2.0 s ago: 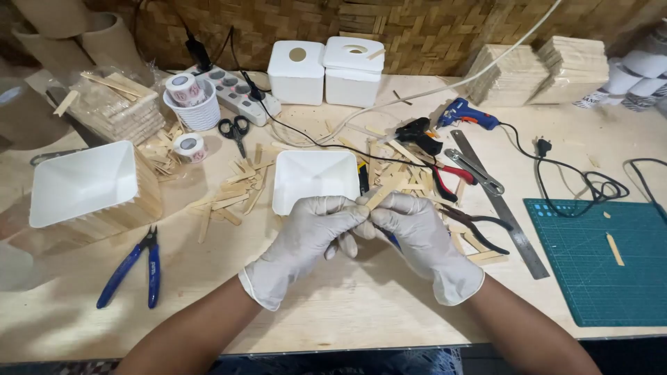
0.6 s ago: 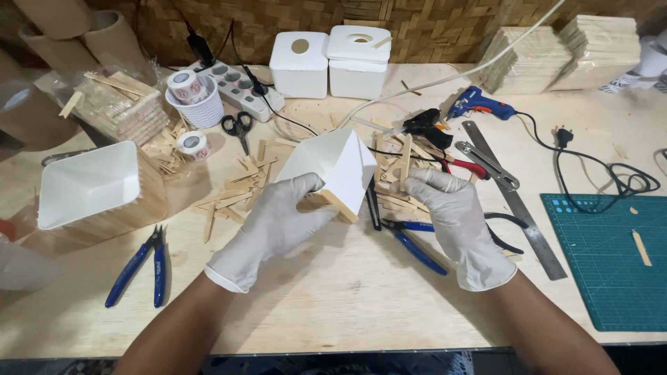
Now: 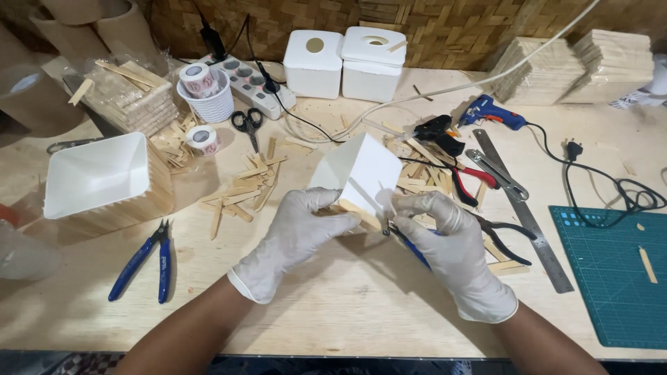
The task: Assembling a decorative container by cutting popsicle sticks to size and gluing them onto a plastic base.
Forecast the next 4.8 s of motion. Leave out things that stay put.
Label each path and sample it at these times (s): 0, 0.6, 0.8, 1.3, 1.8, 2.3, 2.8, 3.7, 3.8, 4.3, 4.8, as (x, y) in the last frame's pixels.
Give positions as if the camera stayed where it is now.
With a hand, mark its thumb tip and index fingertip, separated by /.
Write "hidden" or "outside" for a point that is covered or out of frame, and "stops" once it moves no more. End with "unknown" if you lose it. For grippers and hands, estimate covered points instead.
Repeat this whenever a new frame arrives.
white plastic container partly clad in sticks: (356, 182) (355, 182) (359, 181) (365, 177) (364, 179) (364, 180) (366, 181) (371, 182) stops
short cut popsicle stick: (384, 198) (380, 207) (373, 210) (364, 214) (362, 216) (367, 215) (366, 217) (371, 220) stops
left hand: (360, 225)/(360, 201) (376, 232)/(373, 212) (374, 225)/(372, 210) (375, 232)/(374, 215) (374, 228)/(374, 217) (357, 219)/(355, 231) (357, 220)/(352, 238) (358, 222)/(355, 236) (359, 225)/(355, 240) (363, 222)/(360, 235) (372, 204)/(376, 228)
right hand: (387, 222)/(395, 204) (392, 217)/(397, 211) (395, 215)/(394, 213) (391, 221)/(387, 216) (389, 224)/(385, 216) (388, 218)/(384, 216) (391, 221)/(382, 215) (387, 222)/(407, 217) (389, 222)/(413, 218) (385, 227)/(412, 224) (381, 224)/(409, 224)

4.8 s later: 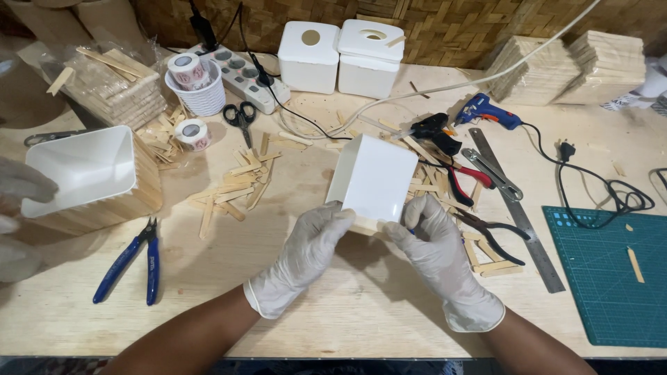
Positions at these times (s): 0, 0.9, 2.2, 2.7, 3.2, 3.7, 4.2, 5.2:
white plastic container partly clad in sticks: (372, 183) (373, 192) (371, 193) (370, 193) (368, 191) (315, 154) (297, 174) (316, 184)
short cut popsicle stick: (366, 223) (360, 232) (359, 241) (355, 239) (355, 234) (339, 193) hidden hidden
left hand: (371, 205)/(374, 229) (370, 235)/(367, 241) (371, 237)/(365, 245) (369, 244)/(363, 240) (361, 237)/(361, 234) (338, 188)/(318, 200) (344, 218)/(330, 223) (337, 182)/(319, 150)
right hand: (379, 225)/(408, 226) (377, 237)/(411, 237) (377, 241)/(408, 237) (368, 244)/(401, 239) (377, 233)/(398, 235) (394, 207)/(402, 185) (428, 180)/(432, 168) (403, 210)/(406, 196)

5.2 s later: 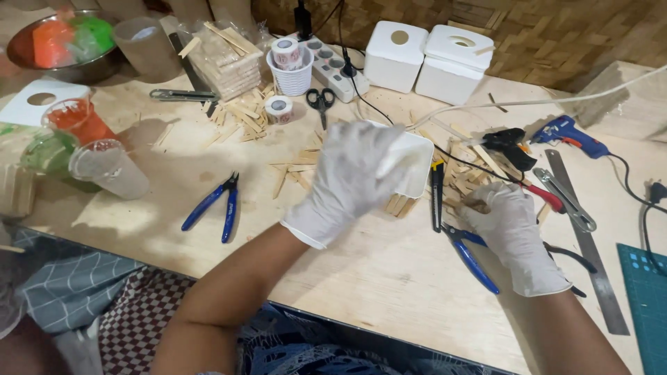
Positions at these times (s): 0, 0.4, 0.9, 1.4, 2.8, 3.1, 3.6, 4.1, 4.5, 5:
white plastic container partly clad in sticks: (396, 167) (396, 167) (396, 167) (396, 167) (396, 167) (386, 160) (384, 157) (427, 153) (427, 170) (422, 166)
short cut popsicle stick: hidden hidden hidden hidden hidden hidden hidden (422, 183) (422, 208) (422, 208)
long popsicle stick: hidden hidden hidden (323, 170) (493, 181) (487, 179) (481, 178) (453, 176) (437, 199) (425, 205)
left hand: (410, 164)/(400, 130) (335, 132)/(331, 124) (313, 157)/(311, 163) (303, 172)/(305, 184) (387, 216)/(402, 174) (401, 215)/(399, 195) (399, 209)/(402, 190) (428, 203)/(418, 179) (432, 218)/(424, 197) (434, 212)/(429, 199)
right hand: (458, 213)/(464, 201) (472, 199)/(481, 188) (466, 201)/(473, 198) (465, 201)/(472, 198) (511, 197)/(518, 190) (507, 195)/(518, 188) (500, 194)/(508, 188) (480, 190)/(481, 179) (457, 203)/(459, 193) (446, 215)/(451, 205)

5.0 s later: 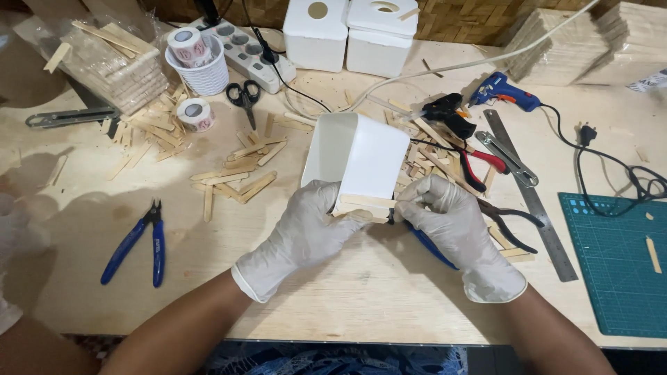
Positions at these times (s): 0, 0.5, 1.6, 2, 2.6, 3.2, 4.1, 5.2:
white plastic container partly clad in sticks: (356, 165) (357, 170) (349, 163) (314, 141) (308, 143) (322, 151) (349, 166) (373, 178)
short cut popsicle stick: (365, 209) (371, 218) (367, 209) (343, 179) (340, 181) (352, 192) hidden hidden
long popsicle stick: (370, 202) (368, 208) (366, 199) (349, 168) (347, 167) (359, 182) (375, 203) (385, 225)
blue-handled flush cutters: (425, 240) (425, 240) (425, 240) (425, 240) (425, 240) (431, 224) (462, 209) (472, 231)
left hand: (378, 213)/(372, 197) (363, 208)/(355, 216) (349, 200)/(346, 212) (323, 174)/(331, 179) (321, 177)/(329, 177) (331, 190)/(337, 199) (349, 207)/(340, 223) (363, 222)/(371, 222)
right hand: (394, 209)/(397, 197) (390, 215)/(394, 204) (432, 173)/(412, 173) (472, 143)/(453, 143) (422, 272)/(450, 215) (436, 256)/(460, 216) (483, 223)/(442, 204) (430, 229)/(436, 222)

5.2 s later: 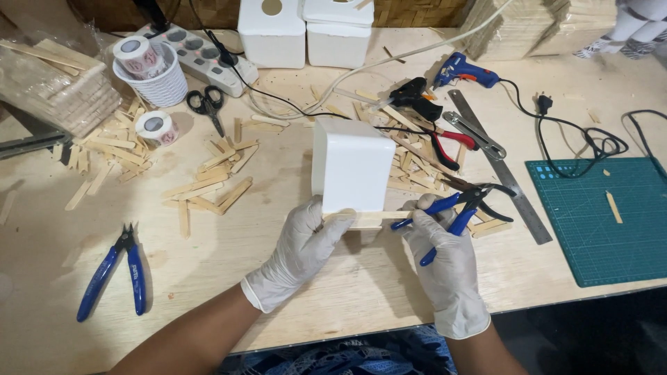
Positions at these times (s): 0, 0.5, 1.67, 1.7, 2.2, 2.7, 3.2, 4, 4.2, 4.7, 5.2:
white plastic container partly clad in sticks: (353, 170) (330, 162) (326, 158) (325, 158) (326, 157) (327, 157) (329, 160) (325, 158) (308, 155) (284, 163) (285, 168)
long popsicle stick: (371, 216) (359, 198) (361, 206) (360, 206) (361, 206) (363, 207) (364, 209) (354, 200) (356, 172) (377, 170) (376, 204)
blue-handled flush cutters: (455, 209) (438, 228) (385, 226) (385, 226) (385, 227) (385, 229) (390, 234) (434, 167) (446, 141) (469, 136) (440, 162)
left hand: (349, 215)/(357, 215) (333, 203)/(341, 185) (334, 214)/(340, 191) (334, 213)/(339, 188) (334, 213)/(340, 187) (336, 214)/(341, 189) (337, 216)/(342, 195) (343, 206)/(343, 201) (339, 191)/(327, 185) (326, 214)/(315, 183) (346, 230)/(360, 210)
right hand: (415, 213)/(420, 205) (454, 237)/(407, 205) (392, 239)/(382, 228) (392, 239)/(382, 229) (391, 239)/(385, 233) (390, 241)/(385, 236) (386, 241)/(390, 239) (392, 191)/(391, 194) (398, 157)/(398, 169) (421, 155)/(423, 156) (399, 186)/(400, 182)

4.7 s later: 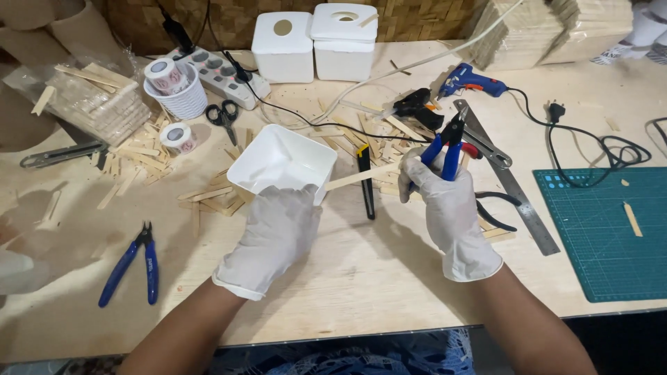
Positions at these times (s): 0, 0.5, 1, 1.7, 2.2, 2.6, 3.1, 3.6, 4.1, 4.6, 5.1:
long popsicle stick: (363, 176) (360, 208) (342, 196) (340, 195) (338, 191) (341, 193) (342, 194) (347, 198) (345, 198) stops
blue-handled flush cutters: (448, 143) (421, 168) (389, 197) (374, 218) (370, 219) stops
left hand: (317, 217)/(309, 188) (328, 231)/(344, 213) (338, 219)/(350, 225) (333, 225)/(337, 233) (333, 218)/(337, 234) (334, 226)/(336, 239) (334, 228)/(336, 237) (336, 232)/(348, 231) (334, 233)/(339, 242) (333, 228)/(336, 242) (334, 222)/(341, 241)
right hand: (405, 162)/(407, 162) (383, 191)/(384, 188) (386, 212)/(380, 202) (377, 226)/(371, 216) (374, 227)/(367, 211) (371, 226)/(364, 211) (371, 229)/(365, 208) (375, 226)/(366, 216) (376, 228)/(372, 223) (374, 228)/(367, 214) (373, 229)/(364, 218)

